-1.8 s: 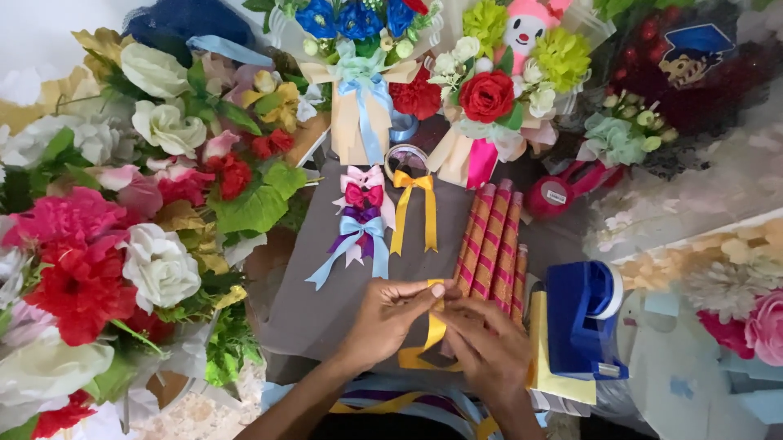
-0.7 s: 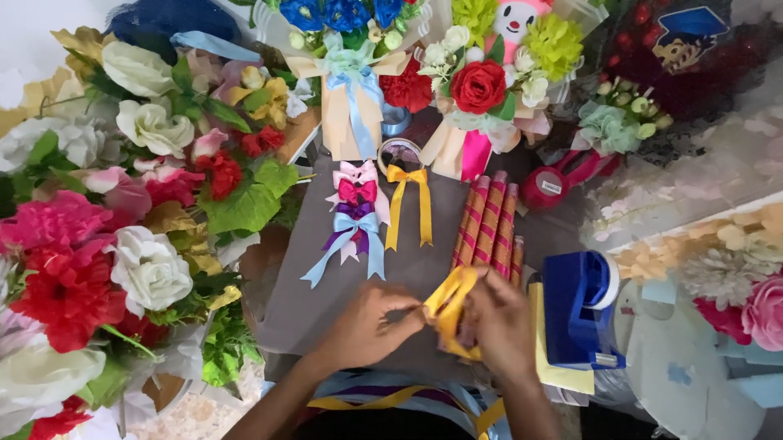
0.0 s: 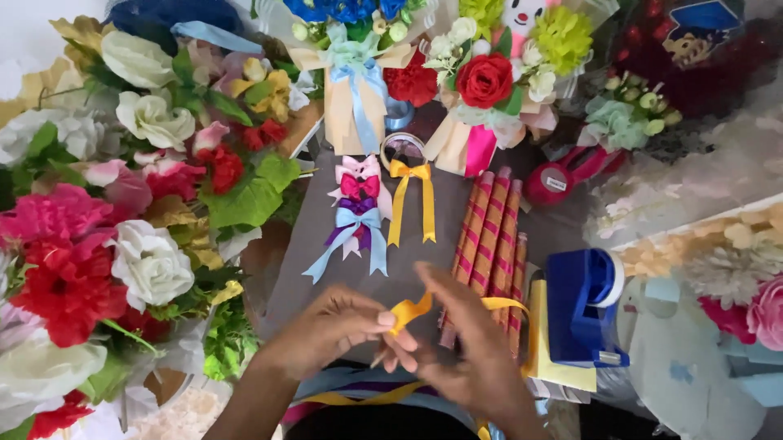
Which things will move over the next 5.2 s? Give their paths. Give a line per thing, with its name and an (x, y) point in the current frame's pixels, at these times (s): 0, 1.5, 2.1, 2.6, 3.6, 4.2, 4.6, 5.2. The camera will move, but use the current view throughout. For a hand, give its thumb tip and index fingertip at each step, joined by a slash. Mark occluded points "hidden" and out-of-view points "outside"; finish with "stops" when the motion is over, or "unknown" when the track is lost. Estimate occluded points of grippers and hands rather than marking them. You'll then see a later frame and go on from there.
yellow satin ribbon: (411, 310) (463, 265) (442, 276) (470, 280) (426, 283) (429, 277) (430, 278) (457, 312)
left hand: (396, 324)/(415, 342) (465, 232)/(491, 225) (443, 236)/(469, 224) (453, 292)/(455, 307) (421, 271)/(442, 261) (442, 272)/(445, 224) (443, 272)/(440, 217) (454, 336)/(466, 281)
right hand: (423, 334)/(421, 276) (480, 384)/(496, 350) (432, 306)/(417, 302) (510, 265)/(479, 281) (418, 311)/(409, 313) (424, 330)/(412, 331) (425, 335)/(413, 335) (518, 249)/(492, 262)

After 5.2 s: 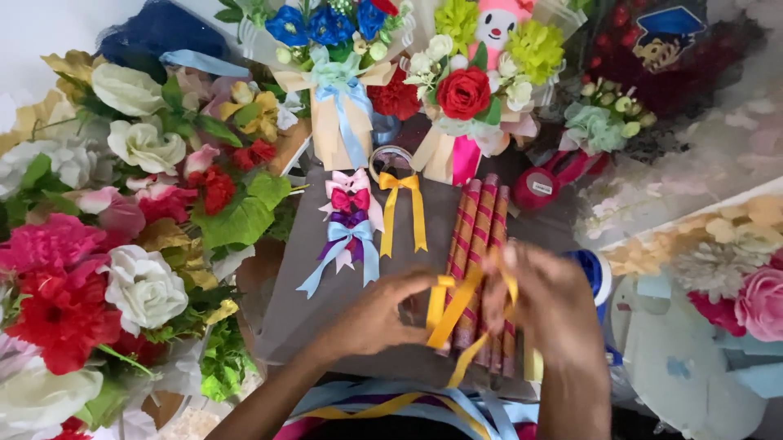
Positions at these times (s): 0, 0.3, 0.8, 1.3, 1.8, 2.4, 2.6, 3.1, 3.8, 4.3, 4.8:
yellow satin ribbon: (445, 318) (442, 307) (442, 317) (425, 299) (416, 271) (413, 260) (414, 261) (442, 303) (433, 318) (403, 268) (422, 292)
left hand: (444, 342)/(453, 287) (448, 353)/(466, 296) (448, 358)/(440, 318) (436, 338)/(447, 268) (431, 292)/(434, 229) (426, 281)/(427, 222) (426, 282)/(427, 225) (444, 343)/(447, 297) (445, 356)/(453, 295) (420, 294)/(415, 238) (437, 303)/(436, 261)
right hand: (500, 253)/(477, 267) (469, 208)/(453, 226) (446, 222)/(434, 239) (452, 245)/(416, 244) (413, 325)/(398, 327) (417, 362)/(403, 368) (425, 374)/(408, 374) (461, 219)/(444, 237) (476, 221)/(437, 222) (441, 303)/(431, 308) (404, 328)/(410, 315)

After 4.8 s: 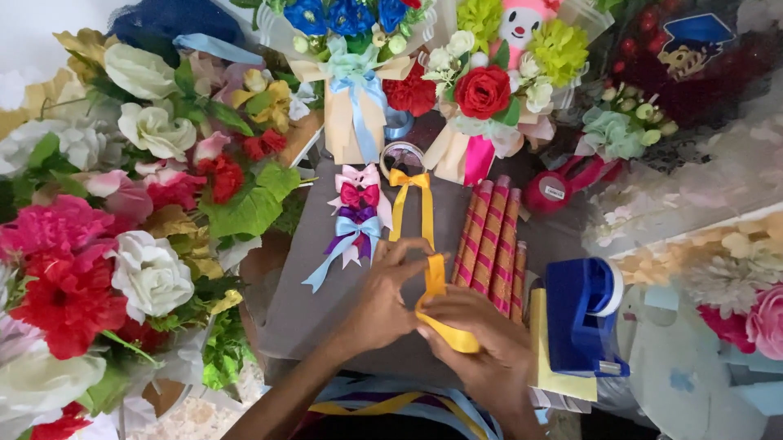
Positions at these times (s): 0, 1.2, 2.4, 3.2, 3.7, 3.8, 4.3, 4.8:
yellow satin ribbon: (434, 293) (446, 305) (443, 309) (436, 306) (436, 314) (436, 313) (433, 300) (427, 295)
left hand: (448, 305)/(449, 263) (458, 345)/(465, 278) (455, 344)/(457, 289) (448, 333)/(445, 300) (447, 340)/(439, 317) (445, 342)/(443, 313) (443, 328)/(445, 285) (435, 321)/(438, 271)
right hand: (417, 329)/(424, 316) (426, 323)/(433, 283) (458, 305)/(461, 293) (441, 316)/(431, 286) (439, 314)/(434, 307) (441, 310)/(433, 303) (446, 308)/(438, 288) (467, 309)/(460, 301)

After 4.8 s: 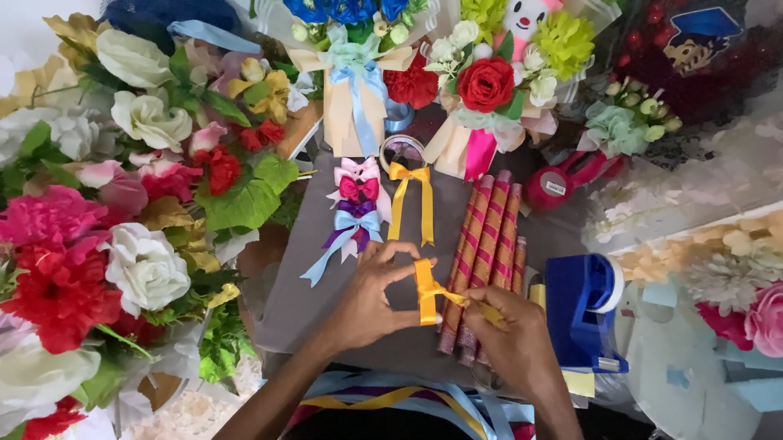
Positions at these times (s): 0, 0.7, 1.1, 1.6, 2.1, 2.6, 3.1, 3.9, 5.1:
yellow satin ribbon: (427, 291) (415, 289) (429, 312) (427, 309) (426, 309) (432, 311) (426, 308) (428, 310) (422, 315)
left hand: (435, 318)/(438, 267) (423, 316)/(426, 259) (437, 337)/(442, 292) (436, 332)/(442, 288) (433, 336)/(444, 279) (441, 334)/(443, 294) (433, 339)/(443, 283) (436, 333)/(447, 298) (422, 332)/(435, 320)
right hand: (467, 306)/(460, 297) (499, 309)/(488, 318) (450, 326)/(435, 322) (441, 318)/(438, 337) (449, 316)/(448, 334) (443, 323)/(444, 340) (453, 312)/(452, 329) (440, 305)/(440, 297) (439, 315)/(439, 316)

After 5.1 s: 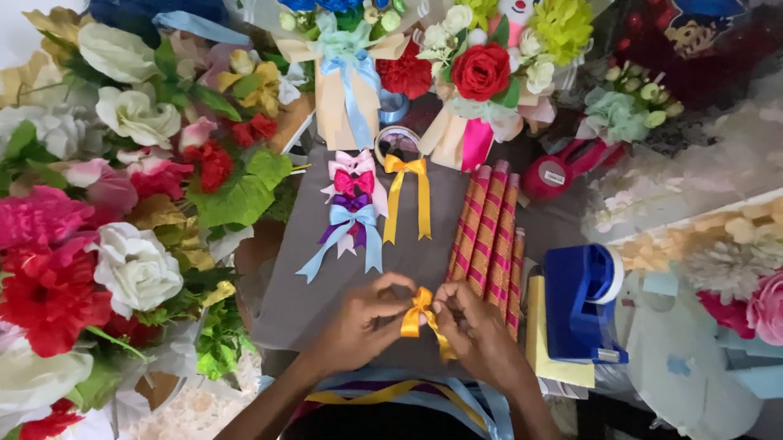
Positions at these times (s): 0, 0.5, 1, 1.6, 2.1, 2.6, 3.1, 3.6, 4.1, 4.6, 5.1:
yellow satin ribbon: (420, 310) (423, 310) (422, 303) (418, 291) (414, 316) (416, 278) (401, 247) (423, 254) (427, 256) (424, 270) (436, 266)
left hand: (420, 327)/(433, 315) (423, 316)/(424, 317) (423, 307)/(429, 302) (417, 304)/(421, 283) (403, 329)/(419, 309) (414, 288)/(422, 293) (399, 249)/(406, 247) (419, 265)/(425, 252) (421, 267)/(426, 251) (439, 287)/(428, 260) (436, 277)/(439, 260)
right hand: (437, 310)/(438, 311) (437, 308)/(439, 311) (440, 305)/(443, 313) (465, 293)/(453, 271) (436, 310)/(431, 303) (437, 286)/(434, 268) (431, 302)/(420, 296) (444, 285)/(451, 254) (456, 271)/(446, 257) (449, 274)/(442, 266) (438, 282)/(434, 273)

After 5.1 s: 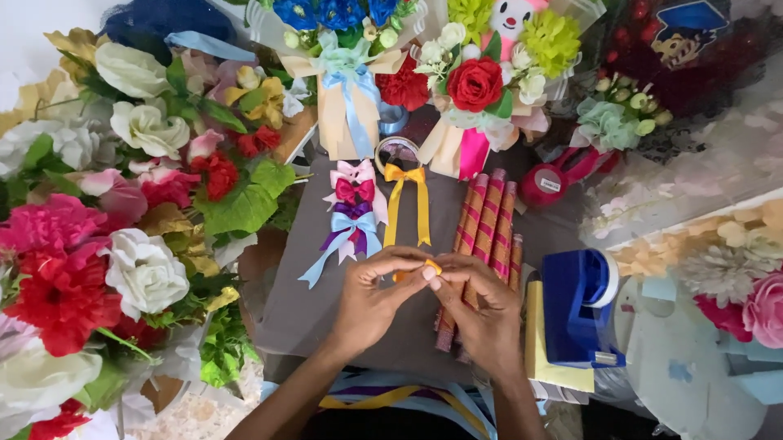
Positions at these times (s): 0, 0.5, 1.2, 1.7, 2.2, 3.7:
yellow satin ribbon: (431, 268) (427, 268) (428, 275) (430, 283) (424, 284) (408, 201)
left hand: (430, 278)/(434, 262) (431, 275)/(430, 264) (407, 301)/(409, 294) (414, 308)/(417, 305) (404, 298)/(409, 304) (410, 184)/(409, 180)
right hand: (432, 282)/(428, 274) (433, 278)/(432, 274) (444, 264)/(438, 262) (443, 265)/(437, 264) (440, 265)/(435, 265) (436, 409)/(425, 391)

